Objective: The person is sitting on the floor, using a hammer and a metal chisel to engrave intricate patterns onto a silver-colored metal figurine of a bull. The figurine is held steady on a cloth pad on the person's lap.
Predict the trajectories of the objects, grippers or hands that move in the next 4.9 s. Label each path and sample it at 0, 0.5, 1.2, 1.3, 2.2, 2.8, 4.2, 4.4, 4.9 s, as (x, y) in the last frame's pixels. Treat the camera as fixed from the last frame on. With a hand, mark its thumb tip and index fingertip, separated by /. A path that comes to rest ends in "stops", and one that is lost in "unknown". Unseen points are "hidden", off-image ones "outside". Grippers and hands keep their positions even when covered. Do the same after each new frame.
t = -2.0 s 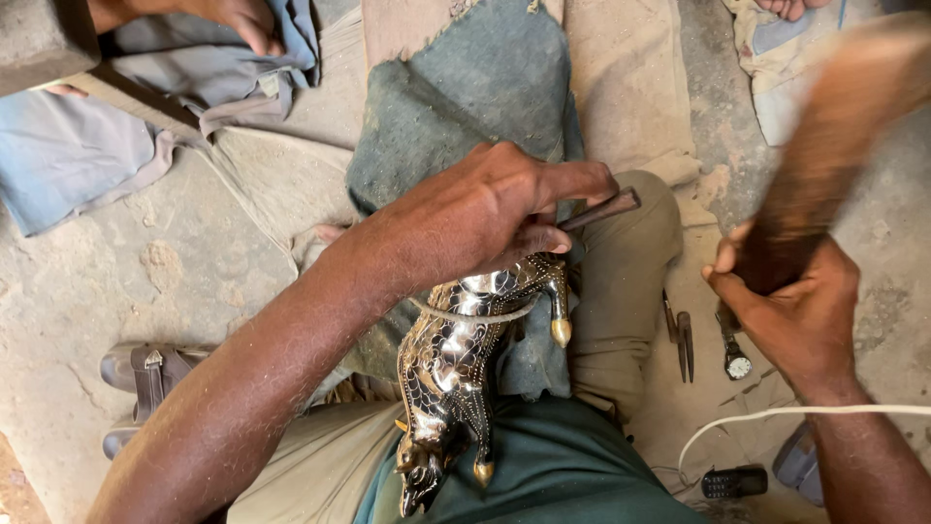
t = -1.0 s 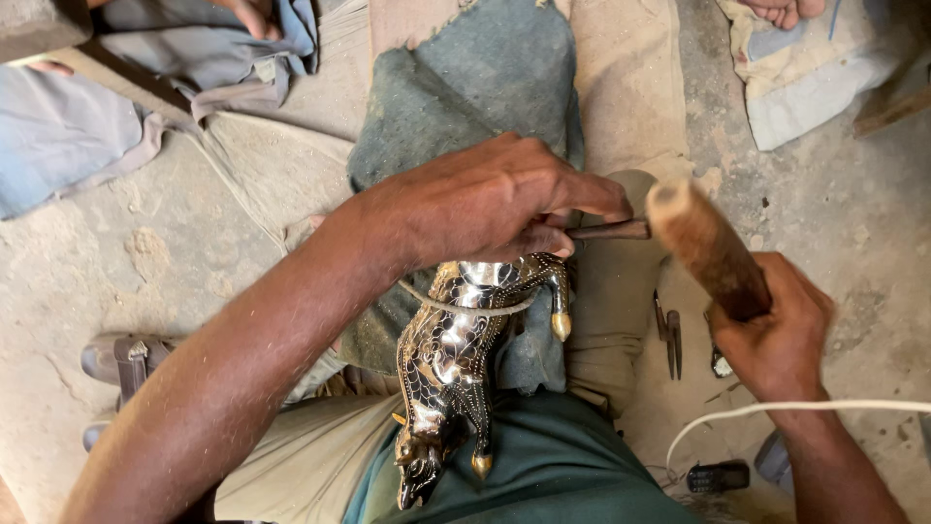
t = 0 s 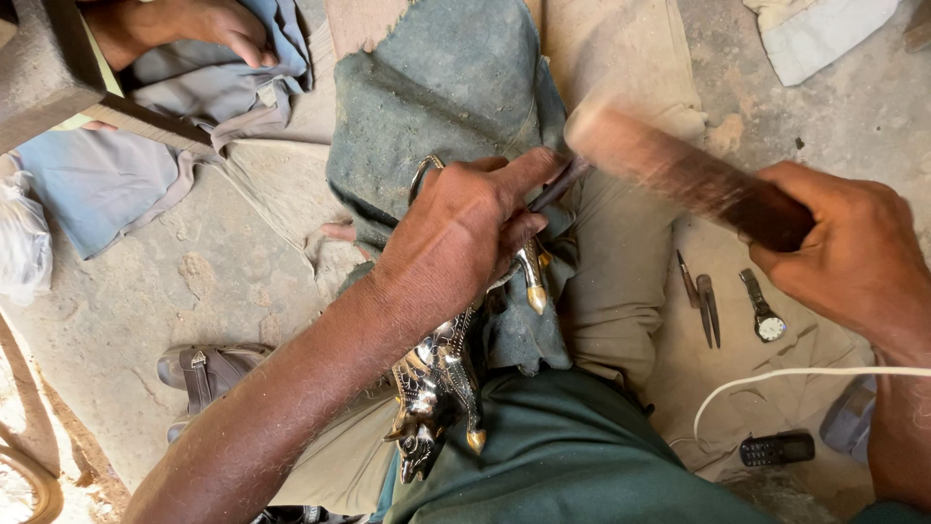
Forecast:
wooden mallet stick: (691, 178) (712, 137) (744, 104) (747, 106) (695, 152) (843, 99) (727, 173) (776, 154) (772, 174)
metal chisel: (553, 189) (557, 185) (558, 184) (557, 182) (551, 180) (552, 185) (582, 189) (592, 203) (588, 205)
left hand: (539, 219)/(555, 166) (545, 217)/(559, 161) (542, 217)/(560, 165) (539, 216)/(554, 159) (538, 216)/(546, 159) (545, 219)/(555, 165) (577, 219)/(593, 173) (582, 239)/(609, 179) (572, 245)/(586, 188)
right hand: (749, 235)/(746, 201) (728, 225)/(733, 197) (733, 213)/(738, 172) (740, 220)/(736, 188) (753, 219)/(747, 189) (744, 198)/(757, 166) (661, 239)/(671, 200) (690, 239)/(707, 202) (821, 227)/(820, 203)

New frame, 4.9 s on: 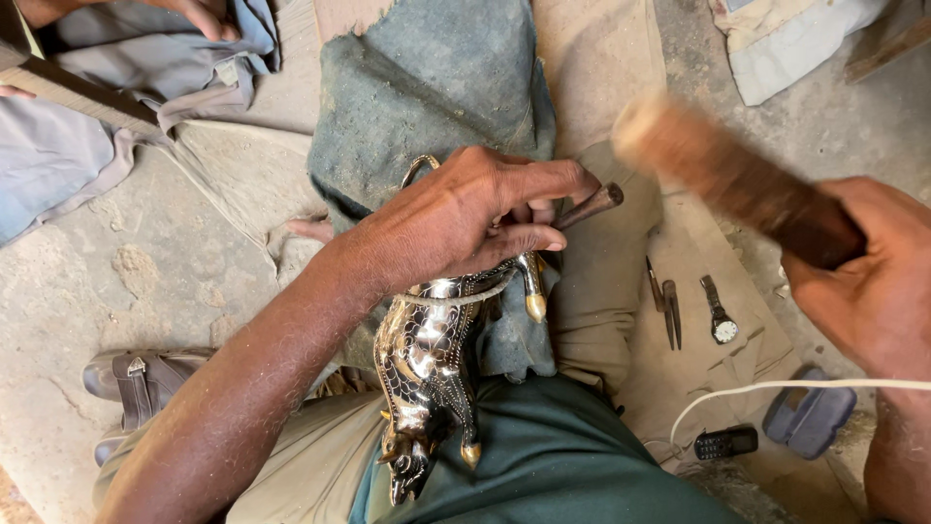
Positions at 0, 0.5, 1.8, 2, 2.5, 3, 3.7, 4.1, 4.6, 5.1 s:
wooden mallet stick: (742, 186) (693, 187) (718, 154) (691, 198) (831, 210) (686, 202) (686, 165) (765, 167) (695, 195) (731, 184)
metal chisel: (582, 211) (580, 197) (541, 206) (532, 212) (517, 207) (530, 224) (539, 226) (543, 228) stops
left hand: (565, 251)/(581, 194) (568, 224)/(591, 175) (530, 240)/(543, 175) (530, 240)/(535, 185) (518, 239)/(529, 181) (525, 254)/(534, 197) (537, 255)/(557, 201) (536, 258)/(557, 203) (540, 263)/(571, 203) (541, 257)/(566, 195)
right hand: (784, 238)/(785, 216) (664, 246)/(675, 218) (776, 227)/(777, 196) (757, 230)/(761, 204) (735, 231)/(760, 228) (749, 243)/(747, 203) (709, 221)/(726, 192) (713, 224)/(720, 205) (753, 225)/(759, 221) (752, 231)/(761, 203)

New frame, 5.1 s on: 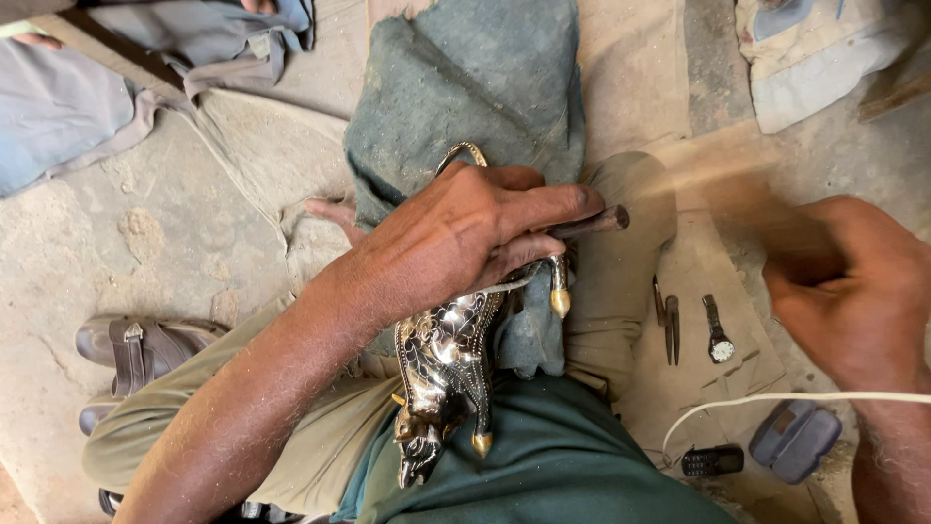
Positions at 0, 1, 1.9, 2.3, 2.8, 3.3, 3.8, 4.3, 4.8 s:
wooden mallet stick: (749, 204) (864, 177) (872, 176) (799, 196) (856, 157) (863, 239) (703, 198) (638, 235) (629, 228)
metal chisel: (579, 227) (587, 217) (580, 221) (580, 226) (580, 211) (587, 214) (582, 208) (493, 505) (478, 425)
engraved silver bull figurine: (449, 329) (449, 329) (449, 329) (449, 329) (449, 329) (449, 329) (449, 329) (449, 329) (456, 303)
left hand: (569, 254)/(599, 195) (572, 245)/(603, 189) (571, 250)/(600, 192) (565, 252)/(597, 200) (574, 240)/(595, 185) (572, 241)/(598, 196) (575, 227)/(595, 188) (487, 483)/(494, 471) (491, 404)/(489, 390)
right hand: (765, 251)/(777, 224) (753, 246)/(764, 239) (765, 245)/(776, 241) (761, 240)/(783, 223) (727, 247)/(745, 232) (776, 230)/(843, 221) (733, 254)/(735, 232) (590, 252)/(607, 232) (588, 245)/(602, 226)

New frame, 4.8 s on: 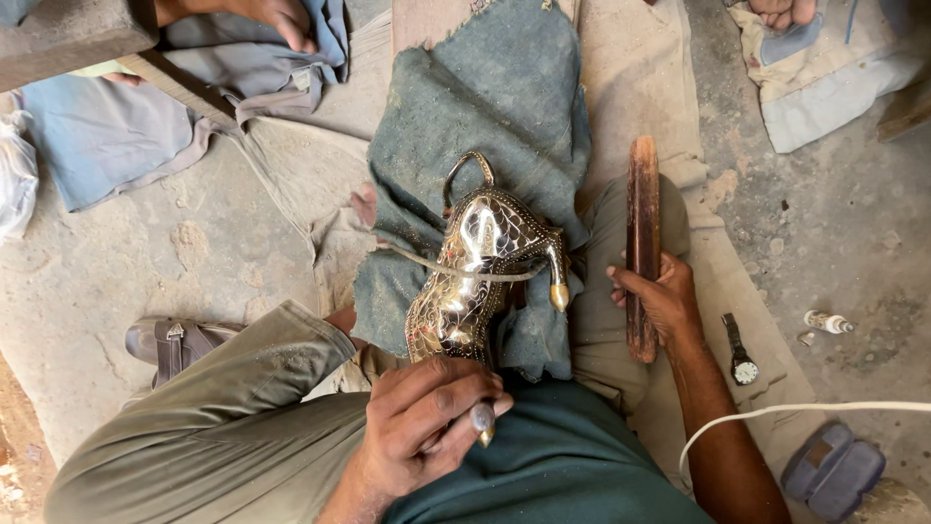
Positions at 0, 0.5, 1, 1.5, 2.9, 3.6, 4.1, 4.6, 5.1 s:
wooden mallet stick: (643, 245) (648, 246) (655, 252) (832, 171) (878, 227) (926, 165) (765, 98) (667, 143) (751, 118)
metal chisel: (482, 418) (486, 400) (474, 272) (548, 202) (527, 204) (511, 189) (517, 204) (523, 211) (523, 208)
engraved silver bull figurine: (463, 298) (467, 302) (460, 318) stops
left hand: (495, 399)/(493, 384) (511, 402)/(495, 382) (499, 308)/(491, 281) (544, 246)/(556, 181) (537, 243)/(539, 190) (520, 228)/(515, 169) (521, 242)/(513, 185) (520, 250)/(518, 198) (521, 245)/(519, 193)
right hand: (602, 260)/(616, 243) (605, 258)/(620, 241) (610, 267)/(625, 244) (717, 254)/(743, 226) (773, 263)/(799, 226) (815, 216)/(839, 196) (784, 194)/(789, 180) (733, 208)/(728, 164) (756, 222)/(735, 180)

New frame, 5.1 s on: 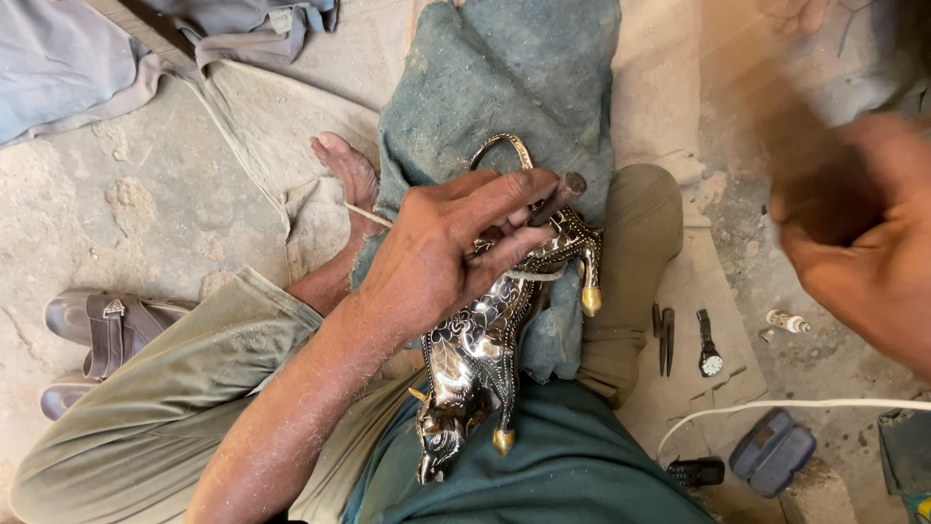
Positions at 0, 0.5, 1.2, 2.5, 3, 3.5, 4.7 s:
wooden mallet stick: (786, 124) (661, 152) (787, 118) (892, 124) (909, 237) (747, 155) outside
metal chisel: (556, 199) (560, 201) (566, 206) (566, 206) (557, 192) (550, 188) (533, 176)
left hand: (549, 240)/(553, 183) (547, 238)/(558, 181) (555, 243)/(564, 190) (554, 241)/(566, 185) (553, 234)/(553, 177) (553, 225)/(552, 164) (543, 217)/(523, 154)
right hand: (773, 229)/(761, 186) (757, 216)/(764, 178) (735, 211)/(748, 168) (795, 231)/(800, 189) (823, 218)/(852, 207) (837, 179)/(842, 161) (830, 142)/(816, 113)

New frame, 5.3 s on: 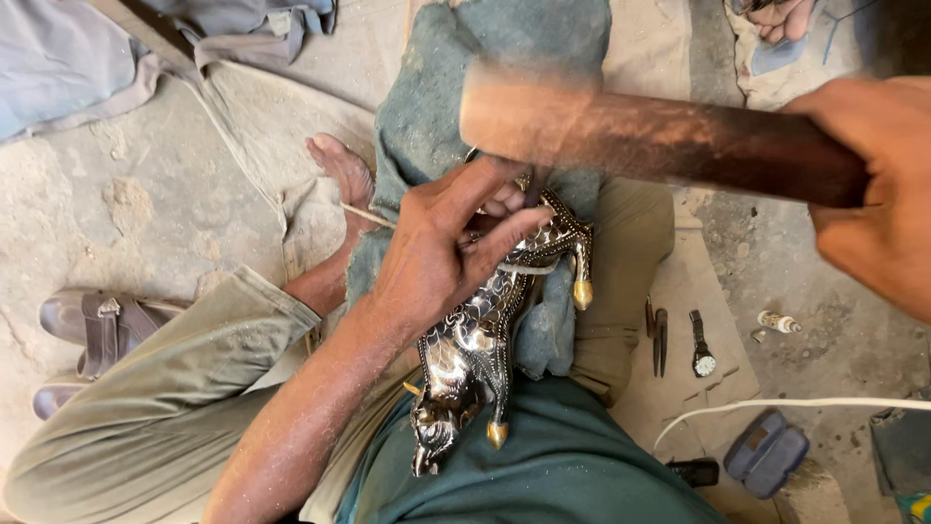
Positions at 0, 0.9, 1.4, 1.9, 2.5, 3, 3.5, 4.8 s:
wooden mallet stick: (669, 138) (597, 148) (860, 75) (878, 119) (903, 139) (906, 245) (728, 169) (751, 136)
metal chisel: (534, 186) (545, 196) (562, 190) (573, 187) (572, 194) (549, 177) (550, 191) (550, 195)
left hand: (546, 221)/(534, 158) (547, 230)/(554, 163) (555, 228)/(568, 164) (563, 227)/(580, 162) (563, 230)/(582, 167) (553, 218)/(552, 165) (549, 225)/(556, 159) (545, 235)/(549, 182)
right hand: (791, 175)/(775, 129) (725, 198)/(714, 145) (732, 190)/(745, 142) (804, 235)/(815, 211) (806, 250)/(832, 202) (821, 243)/(836, 237) (816, 220)/(818, 217) (813, 240)/(809, 230)

